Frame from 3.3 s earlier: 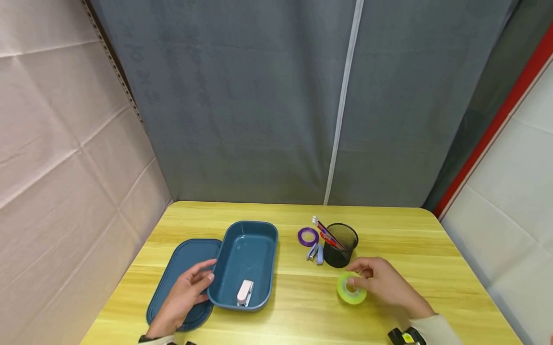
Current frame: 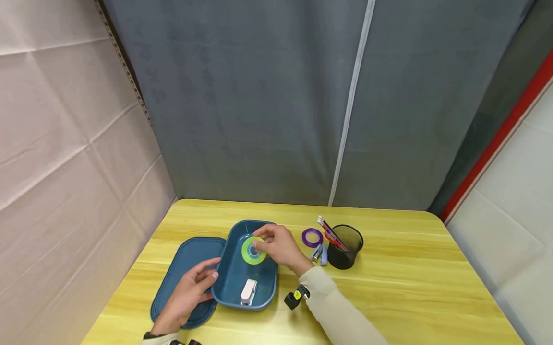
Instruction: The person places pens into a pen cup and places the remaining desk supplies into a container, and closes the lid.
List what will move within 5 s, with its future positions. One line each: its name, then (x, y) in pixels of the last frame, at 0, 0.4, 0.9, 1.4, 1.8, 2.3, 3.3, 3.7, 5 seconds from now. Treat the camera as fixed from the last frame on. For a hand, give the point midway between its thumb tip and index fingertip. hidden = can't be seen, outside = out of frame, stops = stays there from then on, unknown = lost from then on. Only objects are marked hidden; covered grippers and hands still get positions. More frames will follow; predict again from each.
green tape roll: (254, 250) (249, 253) (252, 254) (256, 263) stops
light blue stapler: (321, 254) (321, 254) (321, 254) (321, 254) (321, 254) (321, 254) (321, 254) (321, 254) (309, 261)
right hand: (251, 243) (245, 247) (244, 247) (245, 246) (247, 245) (259, 239) (294, 243) (302, 246) (302, 259)

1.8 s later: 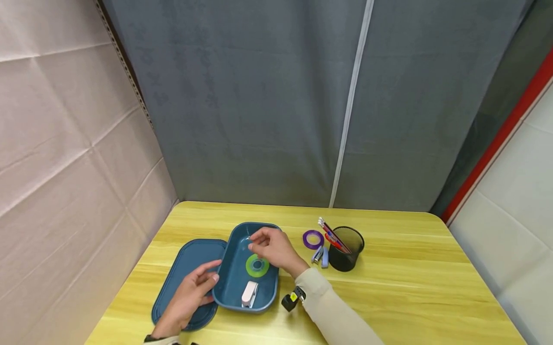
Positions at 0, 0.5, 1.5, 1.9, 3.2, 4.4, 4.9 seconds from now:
light blue stapler: (321, 256) (321, 256) (321, 256) (321, 256) (310, 263) stops
right hand: (248, 246) (260, 241) (295, 245) (302, 248) (303, 261) (302, 268) (300, 267)

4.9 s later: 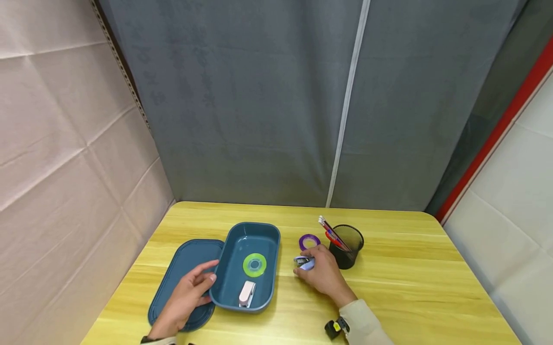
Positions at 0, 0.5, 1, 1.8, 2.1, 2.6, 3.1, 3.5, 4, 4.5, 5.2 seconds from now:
light blue stapler: (304, 263) (301, 258) (298, 253) (286, 243) (278, 240) (266, 239) (257, 240) (248, 243) (246, 244) (248, 249) (250, 250)
right hand: (297, 266) (294, 261) (292, 255) (278, 246) (270, 242) (258, 241) (250, 243) (242, 246) (240, 248) (241, 245) (243, 242)

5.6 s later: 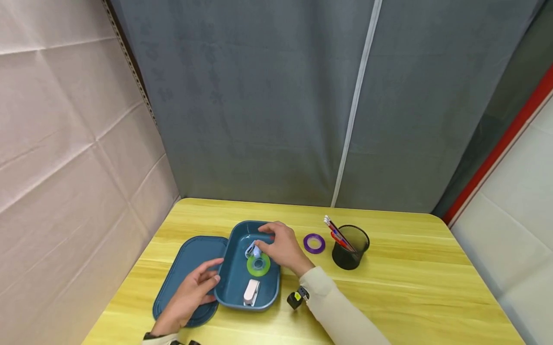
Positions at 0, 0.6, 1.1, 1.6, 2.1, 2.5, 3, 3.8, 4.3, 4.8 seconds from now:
right hand: (256, 238) (278, 234) (298, 232) (306, 231) (307, 237) (305, 242) (303, 246) stops

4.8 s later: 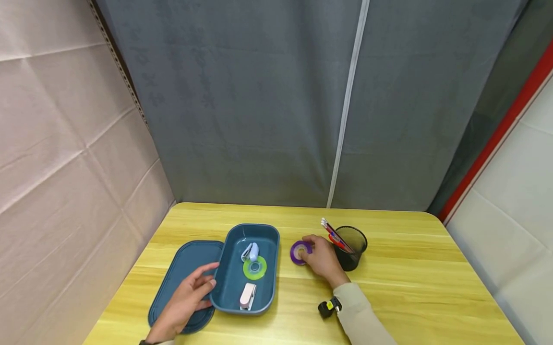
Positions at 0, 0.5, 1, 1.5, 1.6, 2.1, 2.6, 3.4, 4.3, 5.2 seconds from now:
purple tape roll: (301, 252) (298, 252) (297, 250) (293, 246) (291, 246) (287, 243) (271, 244) (251, 253) (240, 273) (240, 273)
right hand: (301, 248) (299, 248) (298, 245) (294, 241) (293, 241) (289, 237) (271, 238) (249, 248) (242, 253) (249, 250)

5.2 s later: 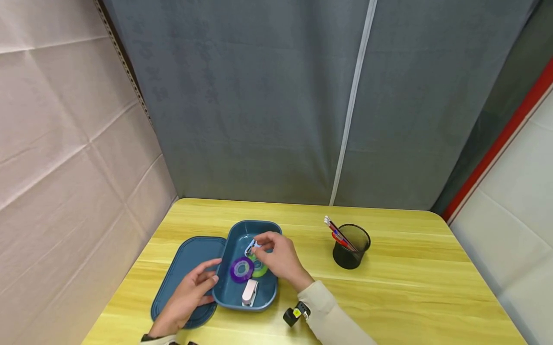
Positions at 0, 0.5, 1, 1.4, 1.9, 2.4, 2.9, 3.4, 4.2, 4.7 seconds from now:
left hand: (217, 270) (217, 270) (208, 271) (187, 274) (170, 276) (168, 278) (169, 279) (161, 280) stops
right hand: (252, 247) (257, 245) (259, 247) (267, 252) (271, 258) stops

